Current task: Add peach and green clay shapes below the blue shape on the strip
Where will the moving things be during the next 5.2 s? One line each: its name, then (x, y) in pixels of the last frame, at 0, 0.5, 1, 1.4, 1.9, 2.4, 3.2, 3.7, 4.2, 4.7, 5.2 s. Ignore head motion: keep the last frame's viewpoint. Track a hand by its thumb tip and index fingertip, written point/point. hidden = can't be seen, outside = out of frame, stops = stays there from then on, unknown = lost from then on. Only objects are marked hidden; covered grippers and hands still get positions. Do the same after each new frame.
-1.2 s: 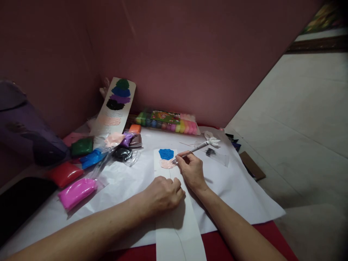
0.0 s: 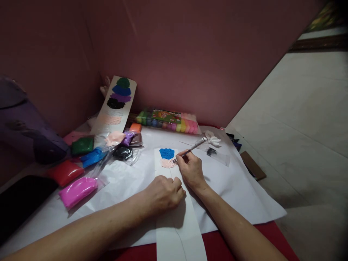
metal fork with patterned handle: (190, 150) (191, 150) (189, 151) (194, 154) (198, 158) (197, 158) (196, 160) (197, 158) (198, 154) stops

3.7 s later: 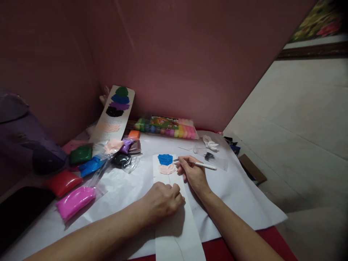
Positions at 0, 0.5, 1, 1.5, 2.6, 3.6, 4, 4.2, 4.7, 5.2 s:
metal fork with patterned handle: (195, 164) (196, 160) (196, 160) (195, 160) (190, 157) (197, 161) (203, 160) (204, 168) (214, 160) (196, 160)
left hand: (180, 196)/(176, 201) (180, 196)/(175, 201) (180, 196)/(175, 200) (180, 196)/(176, 201) (180, 196)/(176, 201) (179, 196)/(174, 201) (174, 174)/(174, 173) (174, 169)/(175, 168) (166, 164)/(163, 177) (166, 162)/(168, 170)
right hand: (180, 157)/(178, 161) (181, 157)/(180, 163) (182, 160)/(182, 165) (182, 163)/(180, 162) (179, 161)/(176, 161) (184, 158)/(181, 157) (186, 159)/(185, 157) (182, 167)/(181, 163) (192, 158)/(193, 156) (185, 161)/(184, 161)

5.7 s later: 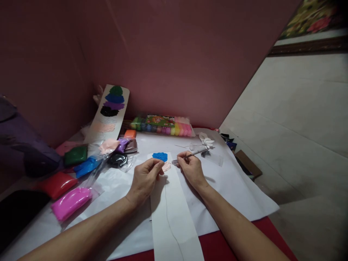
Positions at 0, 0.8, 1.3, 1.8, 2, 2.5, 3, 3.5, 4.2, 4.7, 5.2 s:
metal fork with patterned handle: (190, 156) (190, 156) (188, 156) (188, 157) (189, 156) (196, 148) (190, 140) (181, 154) (180, 155) (183, 154) (186, 153)
left hand: (163, 162)/(164, 168) (180, 188)/(176, 190) (181, 189)/(175, 191) (181, 188)/(175, 192) (182, 189)/(175, 192) (182, 190)/(175, 192) (182, 201)/(177, 202) stops
right hand: (179, 157)/(178, 158) (178, 157)/(177, 158) (175, 157)/(175, 160) (175, 158)/(174, 161) (176, 157)/(175, 160) (182, 151)/(181, 152) (176, 146)/(178, 148) (171, 160)/(172, 162) (171, 161)/(171, 164) (175, 159)/(174, 161) (178, 158)/(177, 158)

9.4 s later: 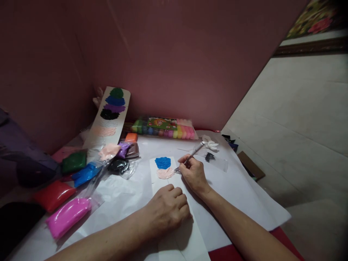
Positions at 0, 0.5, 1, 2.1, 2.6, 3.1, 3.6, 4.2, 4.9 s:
metal fork with patterned handle: (190, 157) (190, 157) (189, 156) (189, 157) (192, 156) (194, 163) (192, 158) (191, 159) (189, 159)
left hand: (193, 210)/(185, 210) (194, 210)/(184, 211) (194, 211)/(184, 210) (186, 198)/(187, 199) (185, 197)/(187, 199) (172, 173)/(173, 171) (166, 168)/(166, 176) (186, 198)/(181, 203) (184, 197)/(181, 205)

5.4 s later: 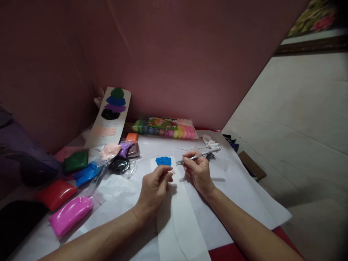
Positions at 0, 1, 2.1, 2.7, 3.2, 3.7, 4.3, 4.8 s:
left hand: (172, 175)/(175, 171) (165, 167)/(168, 168) (168, 168)/(169, 168) (171, 167)/(171, 173) (167, 167)/(169, 169) (168, 166)/(167, 173) stops
right hand: (184, 157)/(185, 157) (181, 162)/(179, 161) (181, 160)/(181, 159) (180, 162)/(181, 161) (181, 164)/(179, 163) (179, 164)/(177, 164) (182, 162)/(180, 161) (181, 163)/(179, 162)

